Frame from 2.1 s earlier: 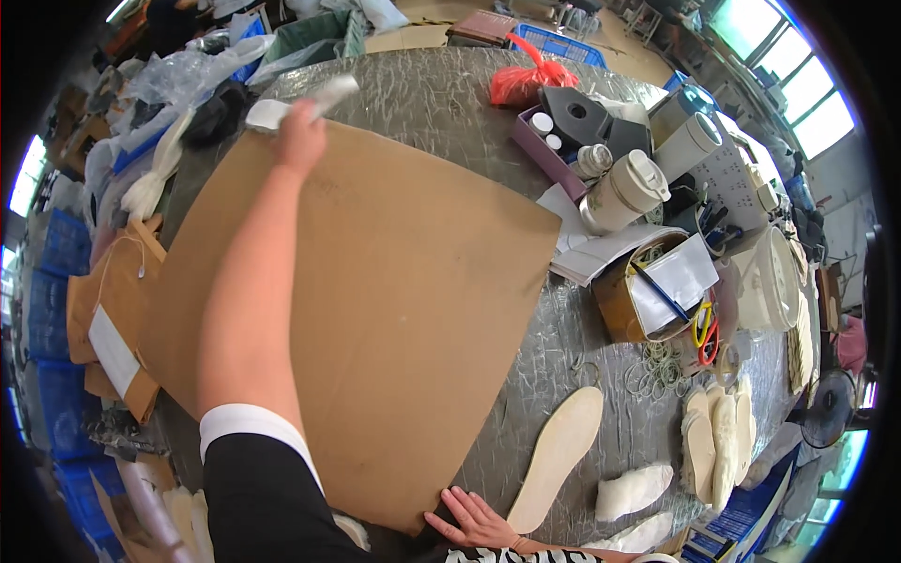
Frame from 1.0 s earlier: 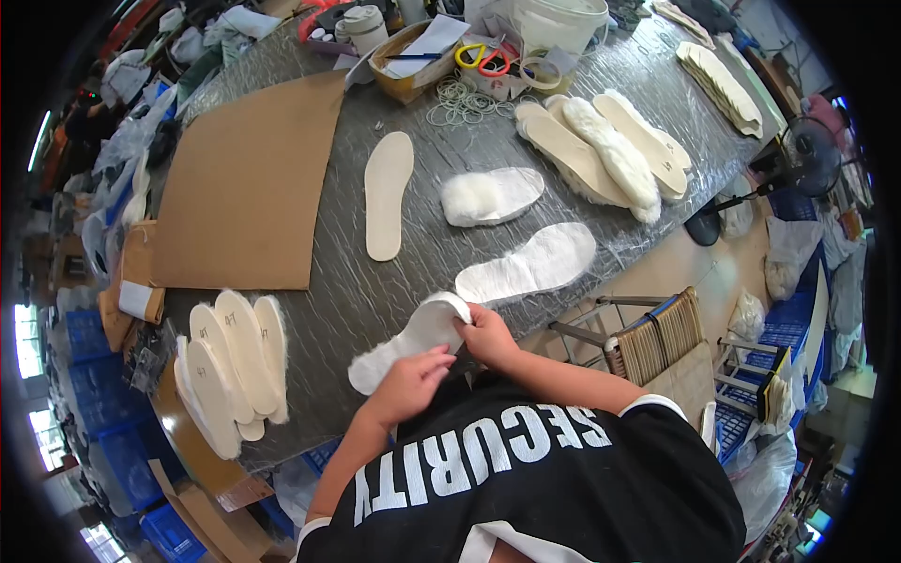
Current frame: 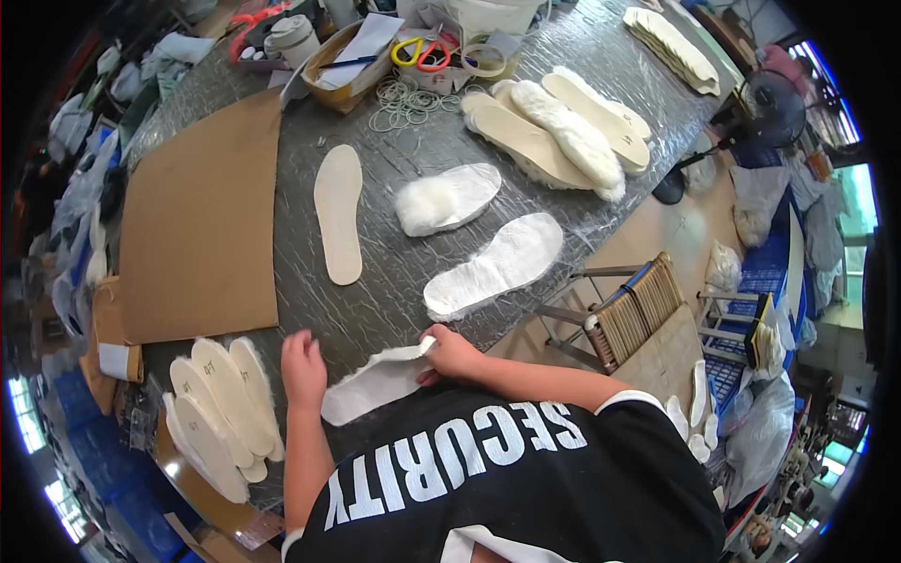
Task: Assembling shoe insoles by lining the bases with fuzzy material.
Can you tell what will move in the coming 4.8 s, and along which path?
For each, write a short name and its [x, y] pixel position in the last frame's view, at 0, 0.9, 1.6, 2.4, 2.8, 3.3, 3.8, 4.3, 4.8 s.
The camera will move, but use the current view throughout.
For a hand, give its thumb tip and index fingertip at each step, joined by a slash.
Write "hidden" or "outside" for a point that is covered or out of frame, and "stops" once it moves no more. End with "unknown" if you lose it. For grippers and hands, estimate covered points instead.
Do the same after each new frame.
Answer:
white fuzzy insole lining: [377, 381] [378, 352] [325, 384] [412, 326] [402, 305] [390, 303] [385, 302] [396, 301] [396, 304]
cream insole base marked 47: [338, 211] [277, 339] [353, 369] [360, 350] [377, 345] [379, 343] stops
left hand: [312, 343]/[306, 335] [297, 364]/[291, 346] [334, 425]/[330, 390] [358, 408]/[338, 374] [358, 408]/[352, 370] [360, 403]/[355, 366] [365, 399]/[357, 363] stops
right hand: [427, 356]/[420, 341] [432, 337]/[433, 327] [384, 328]/[365, 318] [429, 365]/[419, 343] [423, 363]/[417, 344] [425, 364]/[415, 344] [426, 362]/[416, 342] [426, 357]/[423, 343] [421, 343]/[429, 335]

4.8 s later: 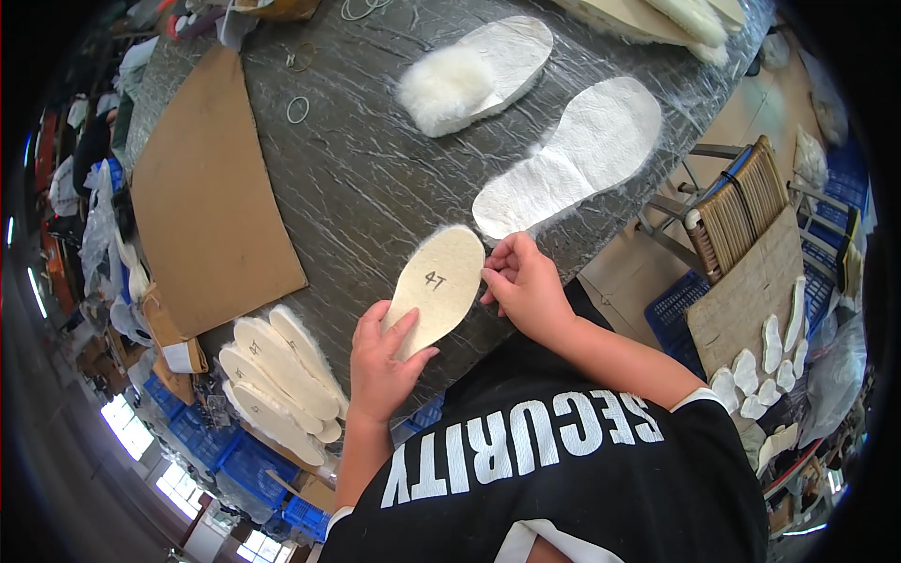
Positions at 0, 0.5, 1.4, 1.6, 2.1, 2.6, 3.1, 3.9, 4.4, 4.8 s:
white fuzzy insole lining: [442, 228] [444, 246] [441, 284] [449, 284] [453, 278] [428, 285] [383, 327] [384, 319] [368, 328] [361, 333]
cream insole base marked 47: [431, 296] [438, 302] [438, 308] [440, 308] [448, 303] [440, 310] [416, 326] stops
left hand: [431, 355]/[413, 315] [432, 363]/[417, 320] [409, 329]/[402, 327] [410, 329]/[404, 327] [417, 322]/[410, 322] [416, 317]/[406, 317] [388, 363]/[378, 350] [381, 341]/[386, 338] [381, 356]/[382, 351] [375, 360]/[378, 356]
right hand: [483, 274]/[492, 261] [490, 276]/[503, 262] [520, 292]/[528, 285] [511, 321]/[514, 314] [508, 322]/[509, 324] [473, 351]/[433, 280] [420, 328]/[390, 312] [402, 327]/[397, 317] [393, 320]/[393, 311] [392, 316]/[392, 307]

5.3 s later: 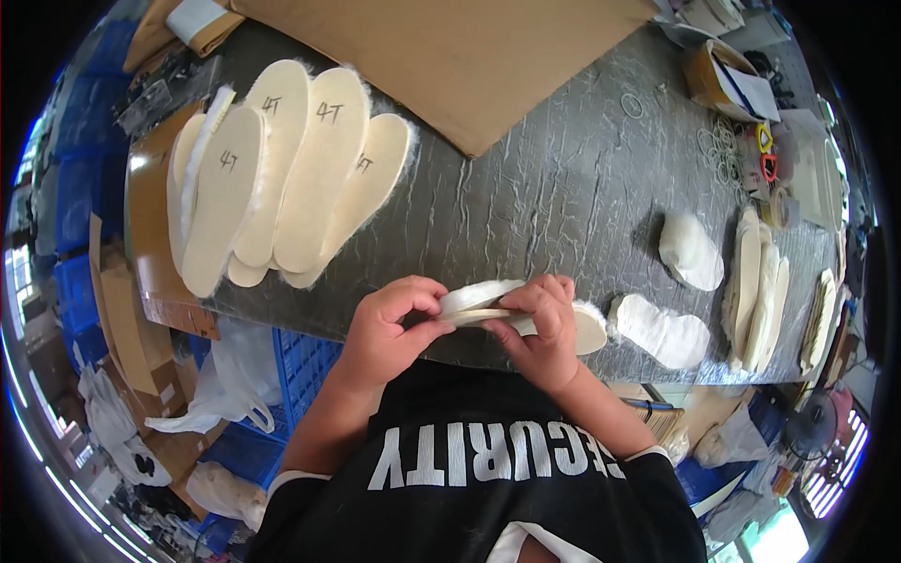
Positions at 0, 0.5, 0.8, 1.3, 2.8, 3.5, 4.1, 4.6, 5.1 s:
white fuzzy insole lining: [481, 294] [481, 313] [477, 312] [473, 335] [472, 379] [478, 370] [476, 373] [494, 354] [513, 389]
cream insole base marked 47: [507, 317] [495, 330] [487, 332] [479, 352] [480, 384] [485, 380] [486, 389] [504, 335] [519, 372]
left hand: [447, 327]/[436, 315] [454, 346]/[449, 321] [434, 343]/[430, 325] [418, 377]/[422, 323] [467, 402]/[457, 386] [463, 397]/[460, 374] [469, 392]/[453, 376] [454, 374]/[458, 275] [474, 370]/[488, 370]
right hand: [485, 322]/[507, 303] [473, 340]/[500, 306] [490, 354]/[504, 300] [488, 368]/[488, 333] [490, 394]/[489, 378] [497, 392]/[500, 364] [483, 390]/[494, 375] [502, 311]/[490, 325] [483, 340]/[467, 357]

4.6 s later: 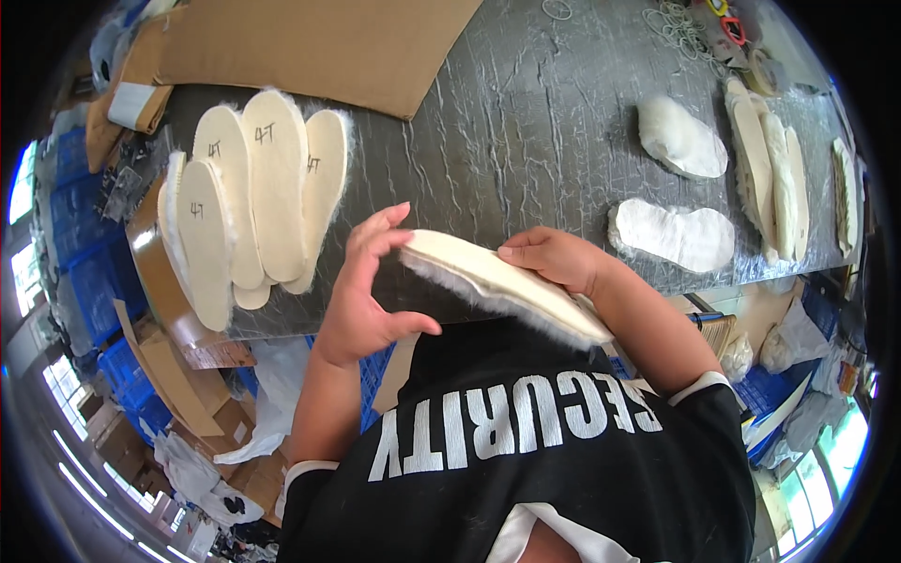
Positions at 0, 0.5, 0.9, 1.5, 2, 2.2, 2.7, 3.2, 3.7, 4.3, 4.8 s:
white fuzzy insole lining: [500, 303] [523, 333] [532, 346] [508, 350] [507, 357] [508, 360] [500, 338] [494, 337] [503, 341] [492, 345] [494, 339]
cream insole base marked 47: [504, 280] [524, 315] [533, 329] [505, 336] [504, 318] [504, 317] [496, 318] [489, 312] [497, 322] stops
left hand: [440, 334]/[417, 235] [470, 325]/[479, 321] [479, 330]/[483, 333] [479, 346]/[479, 347] [476, 355]/[485, 339] [471, 350]/[488, 340] [464, 339]/[479, 336] [471, 345]/[479, 344] [475, 339]/[475, 342] [470, 340]/[470, 343] [476, 343]/[484, 330]
right hand: [493, 257]/[489, 274] [483, 291]/[474, 313] [505, 313]/[484, 307] [534, 349]/[510, 316] [543, 343]/[523, 311] [544, 341]/[521, 309] [520, 339]/[520, 325] [510, 348]/[516, 333] [517, 334]/[513, 321] [511, 341]/[512, 334] [513, 333]/[520, 327]

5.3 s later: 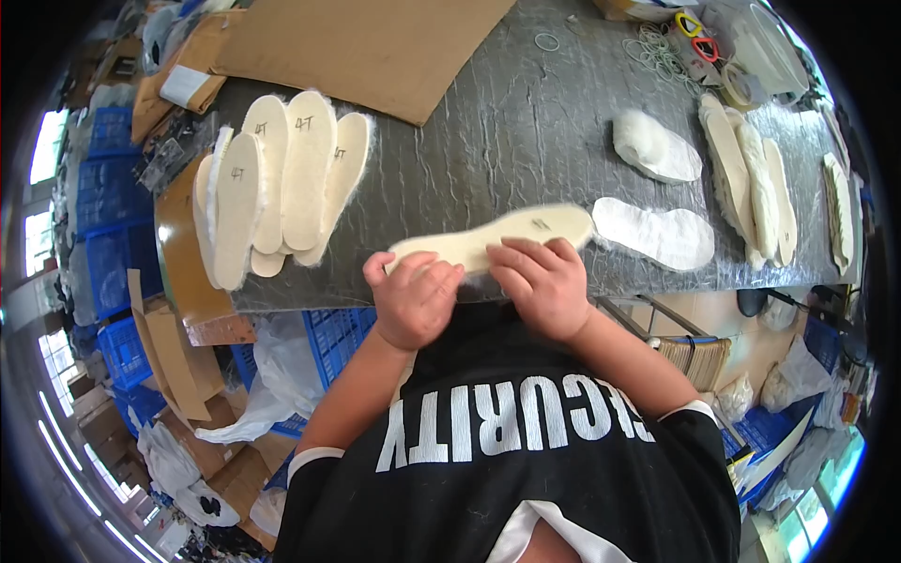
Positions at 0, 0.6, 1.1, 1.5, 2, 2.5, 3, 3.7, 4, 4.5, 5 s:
white fuzzy insole lining: [479, 280] [485, 269] [490, 261] [483, 237] [520, 145] [487, 295] [490, 227] [473, 236] [491, 231] [498, 222] [504, 213]
cream insole base marked 47: [481, 243] [478, 236] [479, 236] [485, 220] [488, 168] [481, 199] [501, 201] [494, 212] [506, 208] [515, 182] [485, 191]
left hand: [452, 283]/[459, 273] [469, 242]/[458, 199] [461, 272]/[450, 228] [456, 250]/[454, 234] [461, 187]/[465, 169] [402, 107]/[405, 97] [414, 120]/[433, 145] [437, 145]/[452, 179] [454, 153]/[461, 197] [492, 220]/[495, 244] [465, 174]/[484, 180]
right hand: [505, 283]/[502, 272] [483, 218]/[476, 182] [514, 257]/[493, 228] [518, 221]/[522, 174] [541, 139]/[477, 139] [532, 179]/[457, 174] [527, 191]/[467, 190] [514, 201]/[457, 205] [523, 198]/[473, 203] [534, 187]/[515, 170] [532, 214]/[559, 167]

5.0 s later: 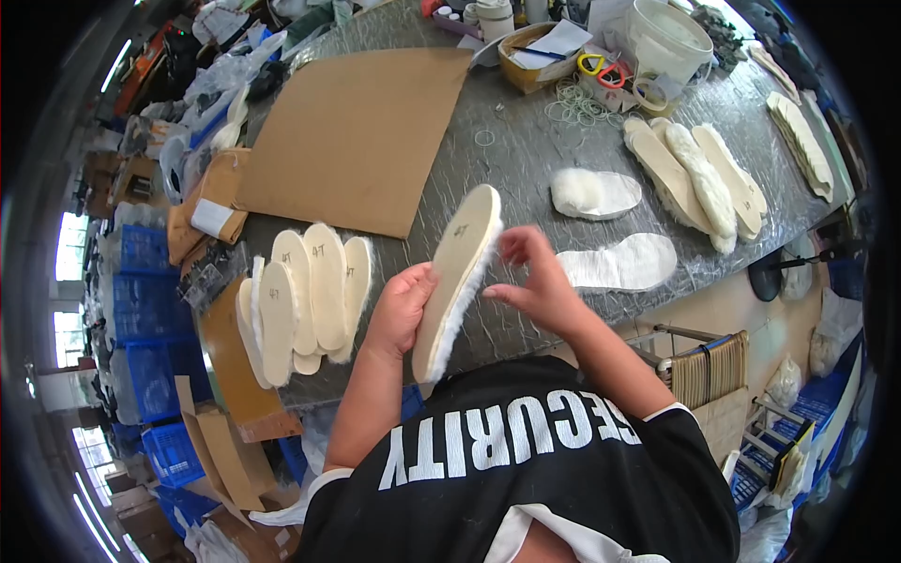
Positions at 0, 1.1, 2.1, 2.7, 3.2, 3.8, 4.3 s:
white fuzzy insole lining: [470, 291] [488, 340] [439, 304] [333, 289] [350, 276] [375, 318] hidden
cream insole base marked 47: [452, 279] [484, 320] hidden hidden hidden [370, 248] [425, 281]
fur-lined insole marked 47: [276, 324] [276, 324] [276, 324] [276, 324] [276, 324] [289, 316] [383, 313]
left hand: [433, 271]/[451, 271] [473, 328]/[474, 323] [404, 329]/[406, 322] [303, 312]/[280, 308] [368, 321]/[346, 308] [319, 339]/[303, 338] [402, 340]/[391, 331]
right hand: [486, 287]/[495, 245] [488, 319]/[489, 320] [459, 319]/[429, 295] [545, 344]/[537, 322] [503, 331]/[489, 320] [375, 307]/[369, 304] [443, 304]/[429, 285]

